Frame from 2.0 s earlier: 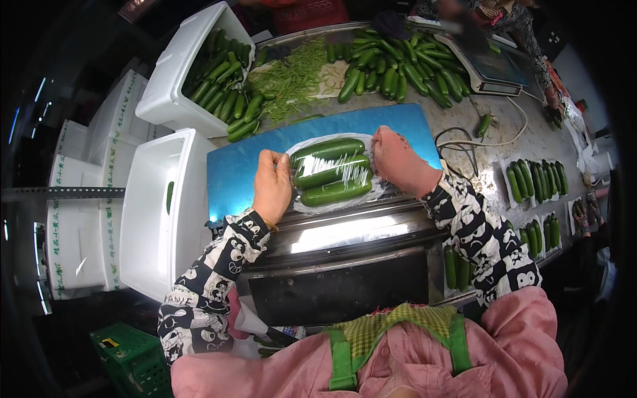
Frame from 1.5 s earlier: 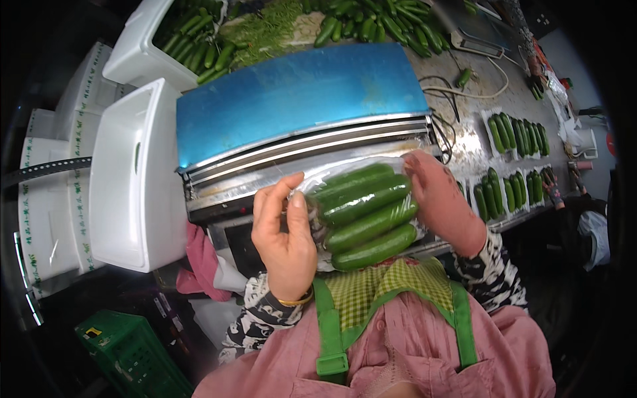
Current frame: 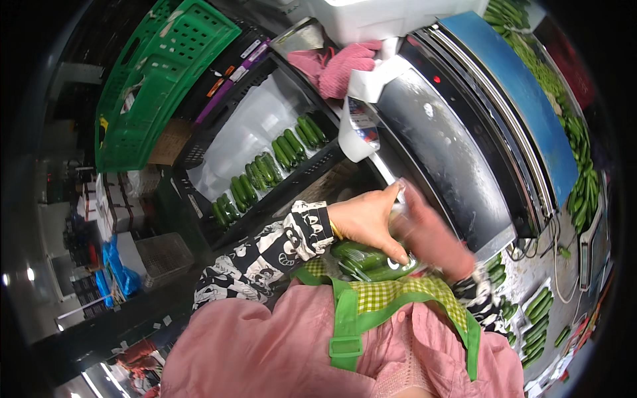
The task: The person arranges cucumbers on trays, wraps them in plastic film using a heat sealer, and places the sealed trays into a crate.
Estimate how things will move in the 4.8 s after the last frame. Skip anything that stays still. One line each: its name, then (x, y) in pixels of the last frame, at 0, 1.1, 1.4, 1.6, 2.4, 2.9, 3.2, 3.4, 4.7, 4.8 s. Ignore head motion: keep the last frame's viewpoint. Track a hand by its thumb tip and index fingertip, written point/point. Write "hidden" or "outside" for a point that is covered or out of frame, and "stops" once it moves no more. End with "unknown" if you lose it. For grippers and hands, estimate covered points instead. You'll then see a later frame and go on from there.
tray of cucumbers: (372, 259) (289, 100) (289, 103) (289, 101) hidden hidden hidden hidden hidden hidden
tray of cucumbers: (495, 271) (495, 271) (495, 271) (495, 271) (495, 271) (495, 271) (495, 271) (490, 266) (476, 276) (475, 277)
left hand: (397, 257)/(402, 193) (281, 87)/(280, 91) (285, 87)/(267, 101) (293, 88)/(266, 103) (291, 106)/(275, 104) (255, 79)/(245, 81) (397, 84)/(401, 79) (490, 217)/(499, 214) (471, 230)/(480, 235) (468, 233)/(479, 240)
right hand: (406, 207)/(408, 181) (333, 186)/(342, 179) (333, 183)/(342, 173) (335, 182)/(345, 173) (329, 183)/(345, 174) (450, 296)/(452, 292) (451, 274)/(443, 276) (452, 276)/(446, 278) (443, 288)/(447, 290) (441, 289)/(445, 291)

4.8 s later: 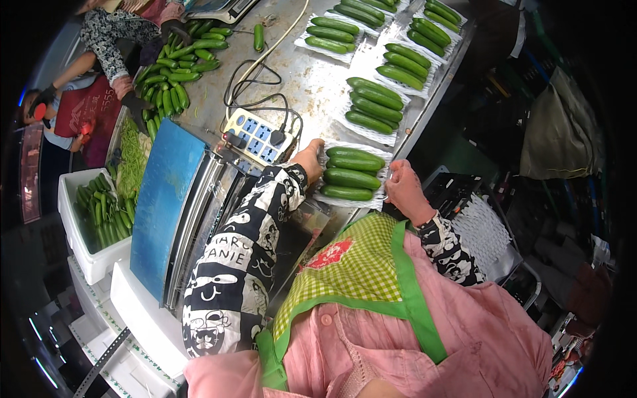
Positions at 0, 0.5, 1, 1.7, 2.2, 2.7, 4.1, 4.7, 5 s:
tray of cucumbers: (352, 174) (350, 168) (169, 209) (169, 231) (155, 252) (155, 254) (173, 234) (174, 237) (177, 260)
clear plastic film: hidden hidden hidden (198, 255) (198, 255) (198, 255) (202, 234) (206, 238) (201, 247)
left hand: (318, 167)/(321, 144) (307, 160)/(310, 130) (157, 224)/(147, 204) (172, 239)/(162, 224) (185, 251)/(175, 252) (187, 252)/(180, 255) (163, 235)/(156, 227) (161, 240)/(164, 238) (162, 262)/(163, 258)
right hand: (388, 180)/(390, 169) (403, 166)/(401, 150) (199, 170)/(193, 154) (189, 188)/(184, 180) (180, 217)/(169, 208) (180, 217)/(167, 211) (181, 188)/(177, 181) (182, 188)/(180, 183) (197, 199)/(197, 196)

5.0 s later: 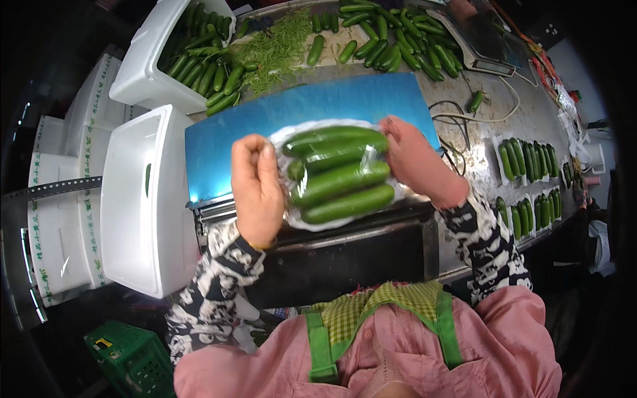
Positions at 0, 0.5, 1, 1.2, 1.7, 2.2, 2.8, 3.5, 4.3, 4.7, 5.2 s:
tray of cucumbers: (336, 174) (373, 284) (365, 319) (365, 329) (352, 344) (228, 347) (231, 335) (234, 332) hidden hidden hidden
tray of cucumbers: (502, 214) (502, 214) (502, 214) (502, 214) (502, 214) (502, 214) (502, 214) (502, 214) (502, 214) (502, 214) (456, 224)
clear plastic film: (336, 189) (346, 234) (313, 213) stops
left hand: (267, 149)/(268, 146) (317, 275)/(313, 271) (358, 341)/(346, 301) (381, 338)/(364, 298) (366, 347)/(329, 294) (217, 351)/(215, 345) (221, 338)/(219, 335) (222, 333)/(222, 342) (195, 322)/(187, 325) (306, 261)/(307, 242) (424, 198)/(427, 183)
right hand: (380, 142)/(378, 139) (411, 244)/(405, 239) (378, 278)/(366, 267) (374, 272)/(365, 261) (353, 311)/(338, 286) (331, 322)/(328, 311) (296, 343)/(299, 324) (296, 343)/(296, 329) (477, 272)/(477, 268) (476, 249)/(476, 250) (466, 248)/(473, 241)

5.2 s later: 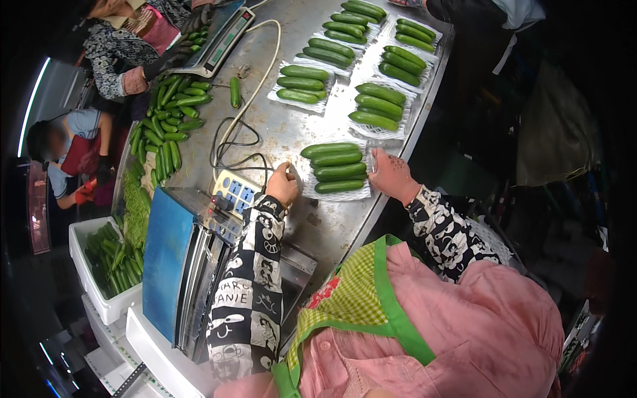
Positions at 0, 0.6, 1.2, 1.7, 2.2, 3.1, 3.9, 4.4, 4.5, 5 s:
tray of cucumbers: (336, 167) (330, 169) (176, 240) (167, 274) (162, 288) (162, 288) (161, 293) (156, 295) (157, 295) (165, 291)
green cucumber: (336, 159) (333, 172) (180, 236) (169, 271) (165, 285) (131, 303) (144, 291) (152, 290) stops
left hand: (292, 180)/(287, 164) (290, 180)/(290, 153) (167, 261)/(151, 235) (169, 289)/(154, 273) (166, 297)/(153, 290) (141, 304)/(138, 297) (154, 295)/(142, 287) (150, 290)/(141, 281) (148, 289)/(143, 279) (151, 283)/(150, 275)
right hand: (372, 173)/(375, 155) (367, 171)/(361, 148) (207, 222)/(196, 196) (178, 259)/(169, 242) (169, 274)/(162, 261) (154, 275)/(155, 264) (173, 289)/(162, 279) (176, 304)/(140, 276) (178, 307)/(135, 283) (185, 296)/(151, 272)

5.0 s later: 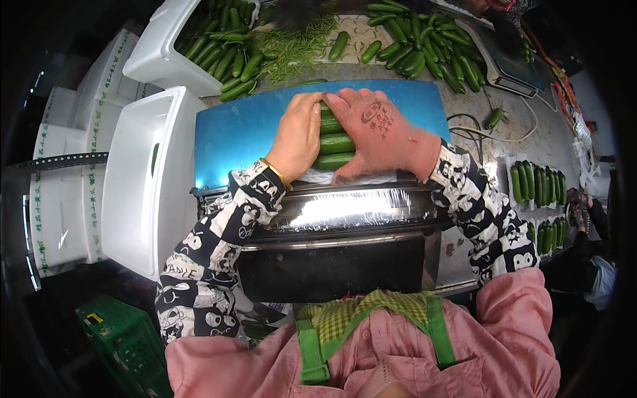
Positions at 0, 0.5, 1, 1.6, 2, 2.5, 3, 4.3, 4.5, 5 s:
tray of cucumbers: (333, 137) (336, 137) (350, 137) (350, 137) (340, 133) (340, 142) (378, 206) (353, 336) (322, 342) (244, 348)
green cucumber: (342, 122) (342, 122) (342, 122) (342, 122) (338, 123) (339, 133) (378, 201) hidden hidden hidden
clear plastic film: (343, 208) (343, 208) (340, 207) (353, 171) (339, 139) (340, 152) (376, 200) hidden hidden hidden
left hand: (318, 104)/(323, 94) (316, 102)/(321, 95) (237, 201)/(239, 184) (203, 148)/(221, 144) (289, 100)/(290, 85) (283, 111)/(286, 113) (313, 182)/(320, 166) (349, 362)/(344, 336) (310, 371)/(293, 330) (226, 376)/(214, 355)
right hand: (343, 173)/(334, 95) (341, 172)/(333, 97) (448, 196)/(441, 174) (491, 187)/(490, 167) (390, 111)/(387, 99) (391, 120)/(388, 110) (433, 179)/(422, 169) (339, 333)/(321, 320) (301, 359)/(287, 329) (231, 368)/(218, 348)

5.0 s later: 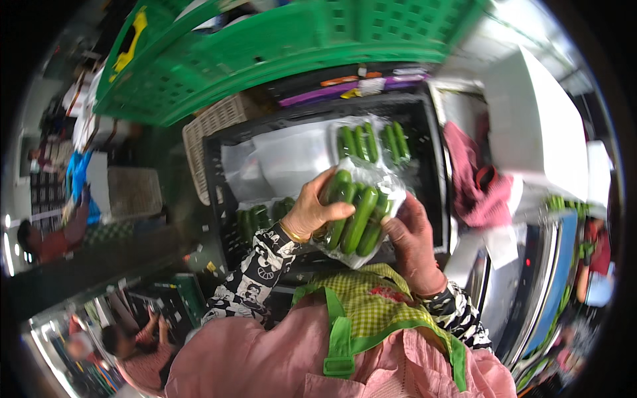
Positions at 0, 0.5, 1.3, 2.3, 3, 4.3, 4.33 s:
tray of cucumbers: (358, 213) (271, 163) (262, 163) hidden hidden hidden hidden
tray of cucumbers: outside outside outside outside (455, 378) (450, 370) (450, 370)
left hand: (351, 208)/(351, 167) (228, 166)/(212, 162) (272, 167)/(252, 155) (338, 128)/(329, 109) (467, 354)/(469, 350) (468, 357)/(471, 356) (467, 359)/(471, 359)
right hand: (379, 223)/(393, 189) (265, 168)/(274, 156) (275, 181)/(273, 179) (444, 324)/(452, 319) (417, 364)/(421, 358) (445, 360)/(443, 364) (447, 361)/(444, 366)

